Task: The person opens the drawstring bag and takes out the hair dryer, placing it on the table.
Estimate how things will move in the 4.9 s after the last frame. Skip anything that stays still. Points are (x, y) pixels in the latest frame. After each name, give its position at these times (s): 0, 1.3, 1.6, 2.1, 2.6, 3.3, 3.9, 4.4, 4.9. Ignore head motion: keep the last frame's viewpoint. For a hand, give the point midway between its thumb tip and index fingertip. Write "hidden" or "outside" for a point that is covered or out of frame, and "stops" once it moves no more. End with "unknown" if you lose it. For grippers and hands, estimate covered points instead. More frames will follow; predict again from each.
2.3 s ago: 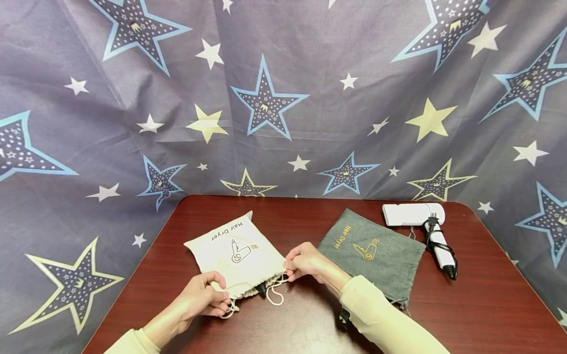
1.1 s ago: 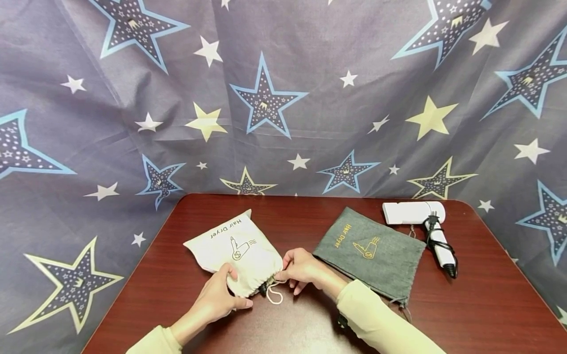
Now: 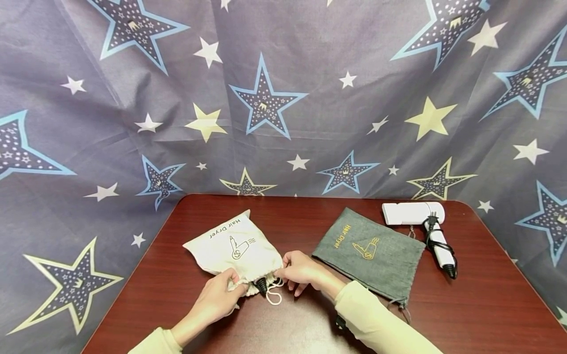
left hand: (235, 285) (232, 282) (230, 285) (225, 282) (217, 278) (217, 284) (219, 290) (215, 289) (218, 294)
right hand: (273, 273) (275, 268) (279, 266) (282, 263) (283, 263) (280, 264) (283, 263) stops

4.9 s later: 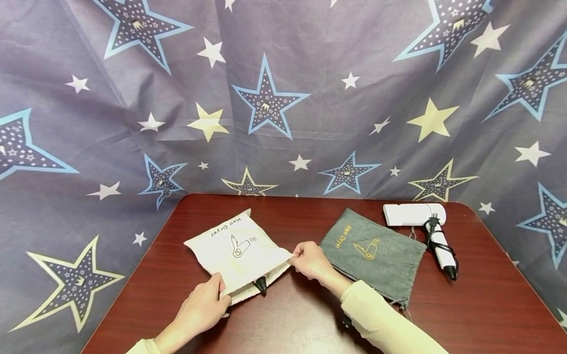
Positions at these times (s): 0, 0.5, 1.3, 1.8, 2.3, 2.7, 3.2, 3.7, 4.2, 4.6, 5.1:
pink hair dryer with black cord: (260, 283) (260, 283) (271, 281) (272, 280) (273, 279) (274, 280) stops
left hand: (219, 293) (233, 297) (213, 225) (213, 229) stops
right hand: (286, 260) (277, 268) (269, 281) (269, 281) (270, 282) (272, 285) (272, 285) (274, 287) (279, 293) (274, 282) (270, 280)

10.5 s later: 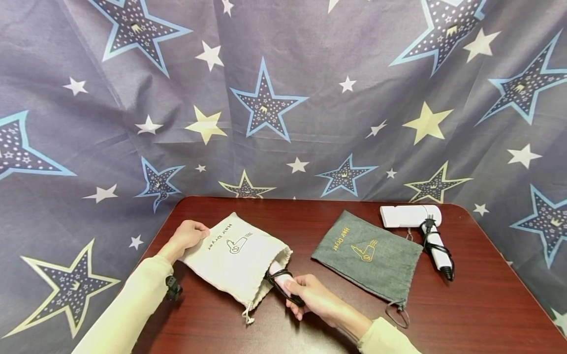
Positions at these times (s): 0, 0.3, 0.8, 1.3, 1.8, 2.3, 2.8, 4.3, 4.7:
right hand: (277, 287) (277, 288) (279, 288) (281, 288) (281, 289) (282, 289) (284, 289) stops

